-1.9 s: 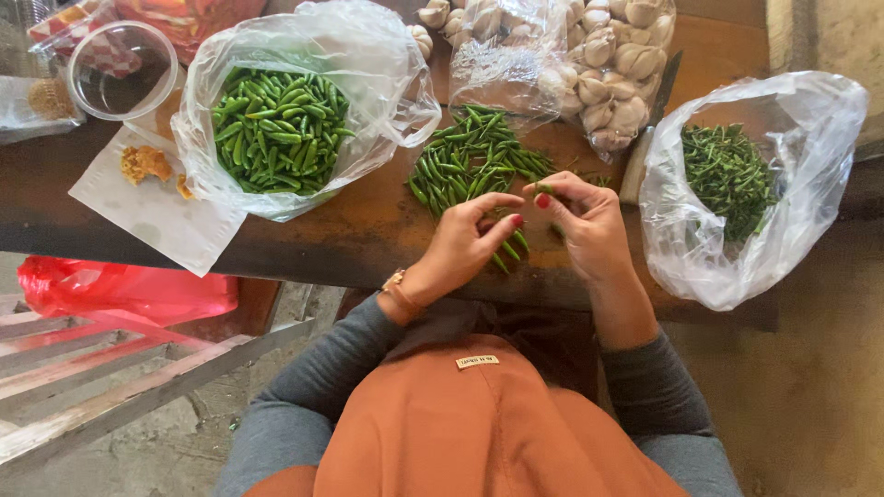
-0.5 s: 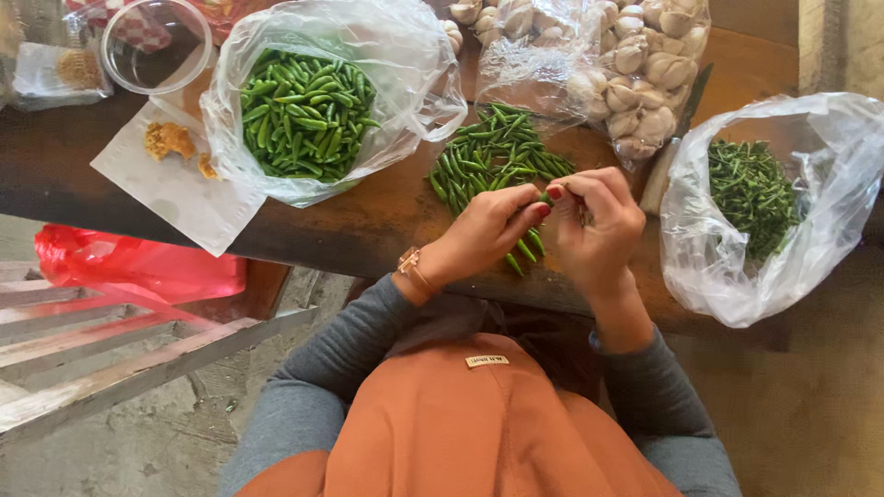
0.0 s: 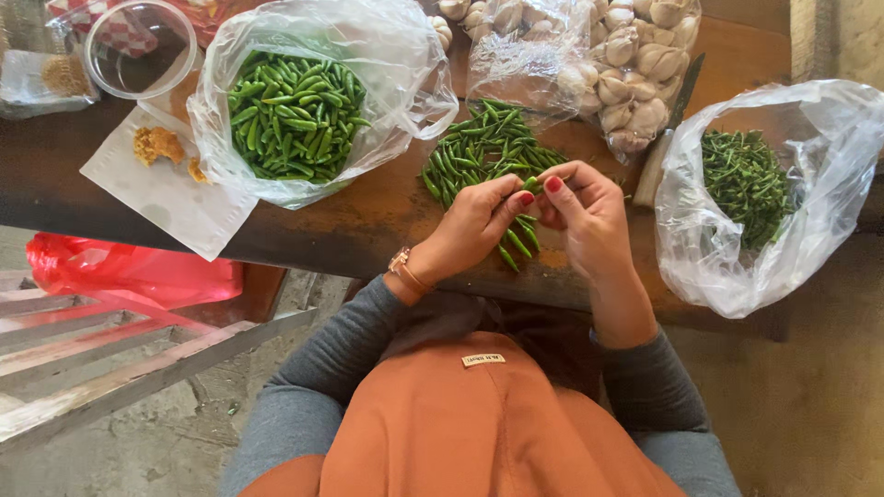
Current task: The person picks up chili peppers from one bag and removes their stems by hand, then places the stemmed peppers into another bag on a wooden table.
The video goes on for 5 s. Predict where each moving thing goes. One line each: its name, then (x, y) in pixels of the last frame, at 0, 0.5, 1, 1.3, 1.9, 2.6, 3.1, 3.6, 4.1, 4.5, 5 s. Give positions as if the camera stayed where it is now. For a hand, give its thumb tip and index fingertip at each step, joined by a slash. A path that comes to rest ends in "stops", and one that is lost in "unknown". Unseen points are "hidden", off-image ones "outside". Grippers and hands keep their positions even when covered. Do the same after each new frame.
green chili pepper: (530, 185) (516, 182) (442, 188) hidden hidden hidden hidden hidden hidden hidden hidden
green chili pepper: hidden hidden (525, 214) (539, 201) (433, 171) hidden hidden hidden hidden hidden hidden
green chili pepper: hidden hidden hidden hidden hidden hidden hidden (532, 192) (508, 203) (501, 195) hidden
left hand: (528, 196)/(519, 202) (513, 198)/(512, 213) (442, 153)/(452, 176) (527, 207)/(527, 200) (440, 177)/(442, 184) (473, 214)/(464, 200) (490, 208)/(487, 203) (509, 225)/(500, 232) (508, 216)/(503, 216) (497, 210)/(495, 225) (411, 156)/(428, 183)
right hand: (557, 180)/(543, 181) (569, 180)/(563, 189) (530, 221)/(540, 214) (544, 193)/(549, 197) (517, 197)/(520, 195) (500, 227)/(505, 207) (501, 210)/(511, 207) (547, 179)/(539, 208) (524, 184)/(514, 194) (551, 175)/(543, 190) (498, 255)/(517, 246)

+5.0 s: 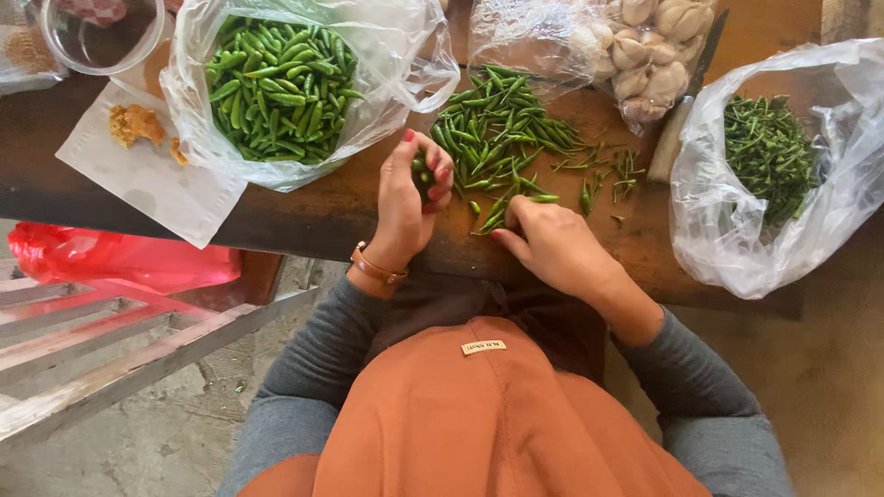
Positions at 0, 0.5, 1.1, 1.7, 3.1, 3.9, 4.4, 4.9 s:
green chili pepper: (495, 221) (527, 177) (403, 155) hidden hidden hidden hidden hidden
green chili pepper: hidden hidden hidden (522, 157) (444, 160) hidden hidden hidden
green chili pepper: hidden hidden hidden (538, 203) (538, 203) (501, 192) (517, 176) (524, 182)
left hand: (408, 134)/(427, 163) (516, 179)/(527, 195) (432, 139)/(447, 172) (523, 170)/(526, 166) (466, 159)/(470, 171) (491, 193)/(489, 186) (514, 168)/(514, 163) (516, 168)/(523, 172)
right hand: (501, 238)/(522, 228) (532, 158)/(534, 168) (516, 174)/(532, 171) (542, 133)/(540, 142) (564, 154)/(561, 160) (515, 199)/(518, 193) (531, 177)/(532, 169) (548, 151)/(545, 153)

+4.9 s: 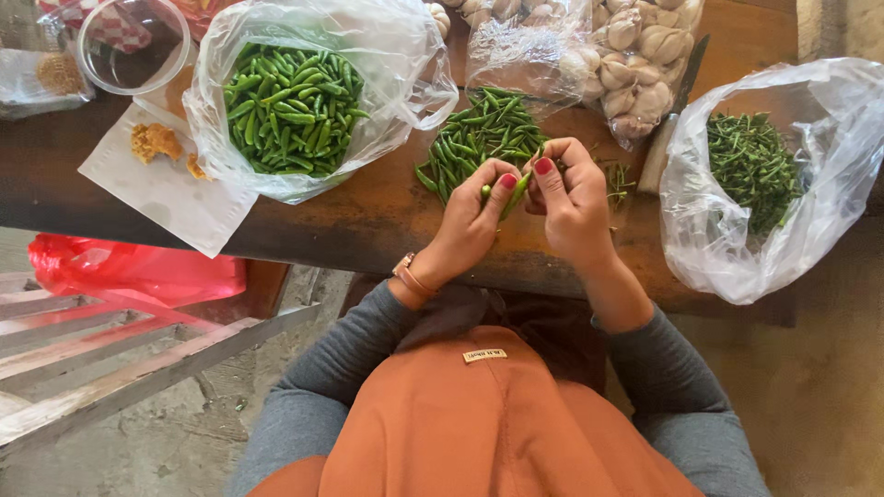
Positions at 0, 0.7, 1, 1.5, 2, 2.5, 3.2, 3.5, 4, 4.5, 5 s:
green chili pepper: (517, 192) (454, 172) hidden hidden hidden hidden hidden hidden hidden hidden hidden
green chili pepper: (490, 228) (490, 228) (490, 228) (497, 223) (517, 229) (538, 236) (546, 235) (552, 250) hidden hidden hidden
green chili pepper: hidden hidden hidden hidden hidden hidden hidden hidden hidden (524, 177) (541, 191)
left hand: (509, 179)/(515, 183) (451, 178)/(457, 168) (307, 75)/(281, 63) (395, 143)/(393, 147) (354, 121)/(348, 118) (532, 245)/(536, 210) (534, 244)/(543, 233) (539, 257)/(546, 244) (284, 77)/(293, 84) (470, 170)/(481, 179) (536, 202)/(538, 199)
right hand: (539, 163)/(536, 165) (602, 166)/(590, 184) (643, 170)/(647, 162) (500, 248)/(486, 234) (515, 244)/(496, 220) (538, 219)/(533, 216) (556, 219)/(550, 214) (563, 222)/(553, 216) (572, 190)/(569, 169) (528, 185)/(524, 165) (553, 178)/(547, 177)

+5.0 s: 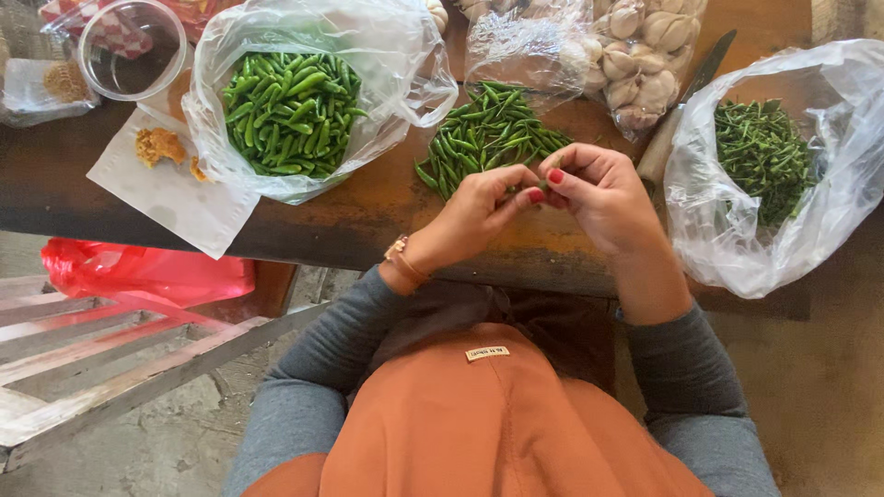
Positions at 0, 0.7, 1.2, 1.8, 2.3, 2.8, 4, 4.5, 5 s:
green chili pepper: (588, 201) (588, 201) (588, 201) (588, 201) (561, 208) (526, 222) hidden hidden hidden
green chili pepper: hidden hidden hidden hidden hidden hidden hidden (516, 170) (531, 202)
left hand: (536, 197)/(538, 194) (394, 125)/(381, 98) (513, 228)/(512, 202) (388, 141)/(388, 131) (504, 215)/(496, 187) (516, 238)/(522, 216) (539, 160)/(533, 154) (402, 116)/(394, 83) (532, 213)/(526, 208)
right hand: (552, 172)/(547, 171) (541, 202)/(534, 190) (522, 200)/(516, 193) (613, 188)/(611, 172) (567, 194)/(572, 194) (536, 211)/(532, 221) (568, 163)/(575, 158) (537, 187)/(523, 172) (546, 202)/(548, 194)

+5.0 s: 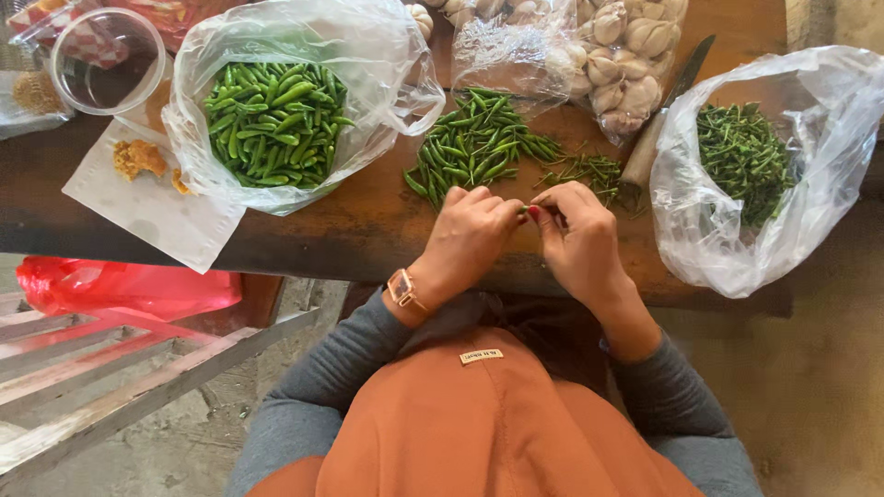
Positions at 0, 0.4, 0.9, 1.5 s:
pile of loose green chilies: (472, 142) (472, 142) (476, 176) (501, 184)
left hand: (525, 221)/(519, 217) (296, 100)/(277, 70) (468, 158)/(482, 133) (487, 158)/(493, 155)
right hand: (538, 211)/(540, 203) (519, 134)/(508, 111) (489, 167)/(489, 133) (519, 172)/(515, 159)

